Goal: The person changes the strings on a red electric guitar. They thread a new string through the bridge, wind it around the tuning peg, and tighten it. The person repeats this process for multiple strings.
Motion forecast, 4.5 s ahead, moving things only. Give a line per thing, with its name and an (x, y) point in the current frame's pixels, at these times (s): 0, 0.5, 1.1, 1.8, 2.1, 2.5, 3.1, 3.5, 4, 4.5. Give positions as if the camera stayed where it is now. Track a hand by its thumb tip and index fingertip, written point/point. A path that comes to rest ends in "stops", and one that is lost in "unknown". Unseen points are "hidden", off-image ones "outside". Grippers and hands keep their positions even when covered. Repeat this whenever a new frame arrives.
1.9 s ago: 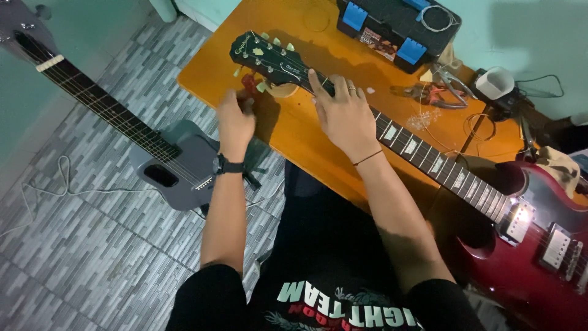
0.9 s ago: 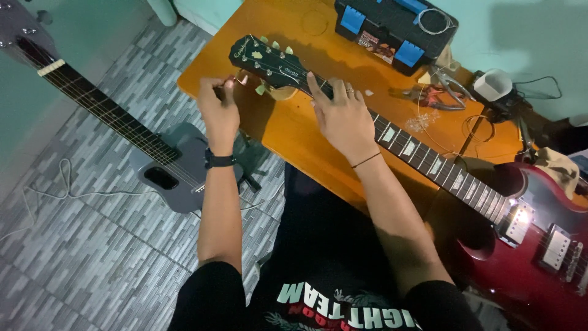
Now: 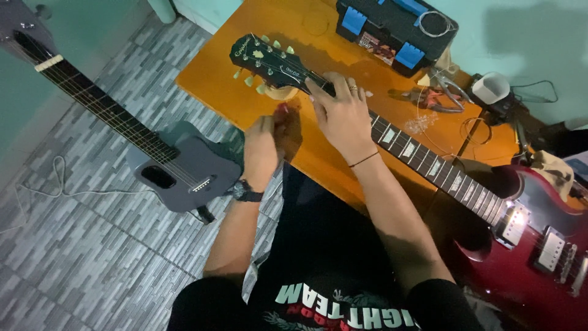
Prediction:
red string winder: (280, 113) (290, 110) (287, 122) (287, 122) (287, 115) (244, 105) (241, 82) (241, 81) (244, 84) (246, 86)
left hand: (282, 144)/(276, 124) (299, 122)/(286, 118) (249, 71)/(250, 58) (251, 96)/(247, 104) (287, 126)/(280, 111) (233, 114)/(243, 108) (233, 88)/(234, 87) (227, 92)/(228, 86) (230, 97)/(231, 89) (235, 93)/(235, 95)
right hand: (317, 98)/(306, 84) (288, 81)/(291, 79) (283, 69)/(282, 59) (278, 78)/(273, 60) (279, 62)/(276, 64) (279, 61)/(274, 63) (278, 62)/(273, 61) (263, 81)/(271, 59) (272, 70)/(272, 67) (274, 67)/(273, 66)

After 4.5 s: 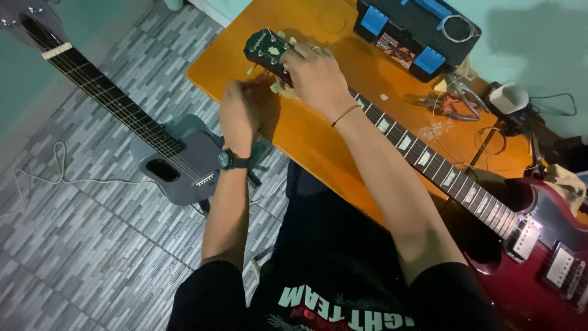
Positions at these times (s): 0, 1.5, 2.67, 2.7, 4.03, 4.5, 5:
red string winder: (258, 84) (294, 112) (300, 112) stops
metal guitar string: hidden hidden hidden hidden hidden (290, 83) (382, 167)
left hand: (247, 91)/(247, 92) (282, 110)/(282, 105) (252, 68)/(260, 63) (249, 70)/(259, 62) (276, 64)/(282, 60) (267, 73)/(273, 75) (275, 118)/(287, 120)
right hand: (289, 66)/(288, 64) (281, 87)/(283, 65) (294, 69)/(289, 63) (294, 68)/(289, 64) (306, 76)/(297, 73) (310, 78)/(306, 69) (418, 219)/(429, 210)

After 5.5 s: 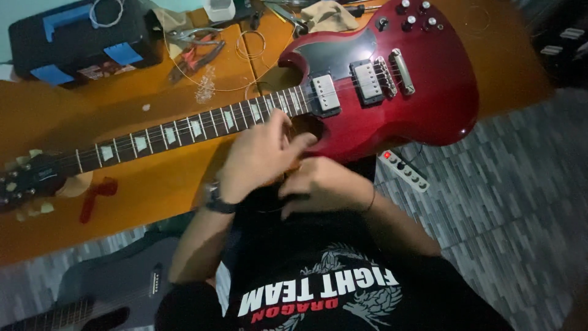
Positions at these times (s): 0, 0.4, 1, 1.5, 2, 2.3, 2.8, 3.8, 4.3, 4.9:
metal guitar string: (287, 175) (318, 162) (322, 142) (333, 123) (349, 119) (359, 116) (393, 107) (415, 97) (446, 104) (420, 94)
left hand: (316, 141)/(289, 130) (330, 141)/(328, 125) (334, 90)/(334, 95) (321, 99)/(314, 101) (386, 80)/(373, 103) (348, 96)/(344, 90) (391, 106)/(393, 80) (372, 89)/(372, 90) (358, 77)/(361, 81) (394, 86)/(396, 90)
right hand: (286, 215)/(282, 201) (275, 265)/(268, 261) (349, 147)/(349, 140) (414, 94)/(414, 82) (424, 90)/(417, 83) (415, 94)/(414, 82) (408, 90)/(411, 89) (432, 87)/(421, 79) (496, 106)/(505, 81) (425, 86)/(419, 81)

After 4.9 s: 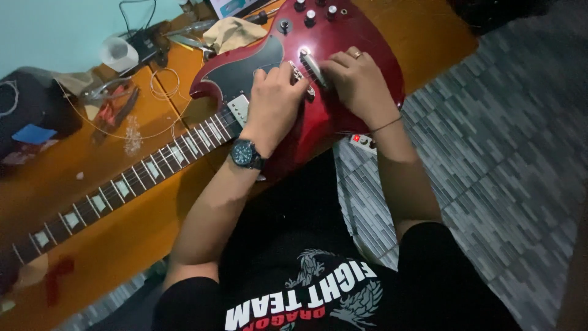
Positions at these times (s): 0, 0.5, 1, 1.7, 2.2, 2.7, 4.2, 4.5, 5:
metal guitar string: (326, 81) (335, 79) (333, 82) (363, 59) (340, 131) (241, 172) (186, 181) (175, 204) (197, 208)
left hand: (295, 83)/(300, 86) (302, 80)/(310, 76) (304, 78)/(309, 78) (320, 84)/(313, 81) (346, 144)/(353, 122) (154, 239)/(169, 244) (144, 251)/(144, 264) (198, 228)/(198, 228) (170, 257)/(189, 262)
right hand: (329, 70)/(320, 67) (339, 73)/(330, 64) (330, 82)/(331, 80) (386, 38)/(384, 40) (343, 60)/(330, 71) outside (223, 171)/(210, 162) (211, 224)/(209, 219) (223, 160)/(222, 159)

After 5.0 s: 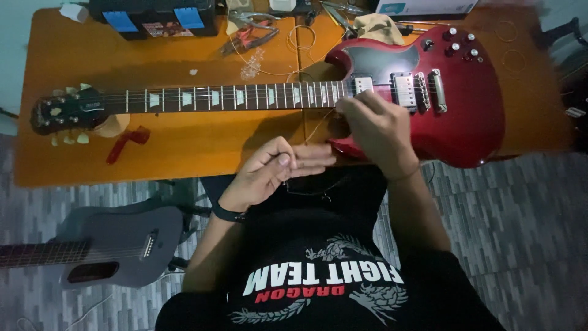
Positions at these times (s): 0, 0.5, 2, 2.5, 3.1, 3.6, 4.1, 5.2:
metal guitar string: (312, 133) (302, 140) (312, 141) (310, 146) (310, 163) (310, 143) (314, 144) (308, 145)
left hand: (288, 155)/(297, 168) (305, 160)/(309, 157) (295, 148)/(304, 151) (296, 138)/(300, 142) (296, 131)/(304, 131) (309, 149)/(288, 148) (285, 141)/(283, 164) (298, 142)/(292, 146)
right hand: (343, 112)/(341, 110) (318, 161)/(319, 167) (318, 140)/(312, 149) (320, 140)/(317, 153) (323, 152)/(324, 163) (319, 136)/(313, 143) (320, 142)/(317, 149) (328, 140)/(318, 140)

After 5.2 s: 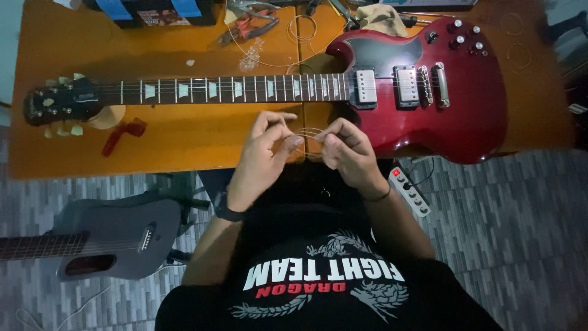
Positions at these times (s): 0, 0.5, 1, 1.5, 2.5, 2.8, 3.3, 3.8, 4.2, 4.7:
metal guitar string: (310, 141) (317, 148) (310, 143) (309, 141) (313, 163) (314, 158) (303, 151) (311, 140) (307, 149) (300, 140)
left hand: (300, 138)/(293, 142) (284, 148)/(283, 151) (298, 136)/(291, 141) (294, 140)/(288, 129) (311, 186)/(315, 166) (314, 179)/(309, 167) (288, 145)/(295, 140) (294, 153)/(294, 148) (310, 177)/(297, 167) (282, 146)/(294, 146)
right hand: (330, 135)/(319, 136) (336, 130)/(327, 133) (325, 133)/(317, 136) (333, 129)/(324, 131) (318, 137)/(314, 142) (315, 136)/(308, 141) (314, 145)/(305, 147) (333, 126)/(326, 128) (313, 131)/(306, 134) (316, 132)/(307, 131)

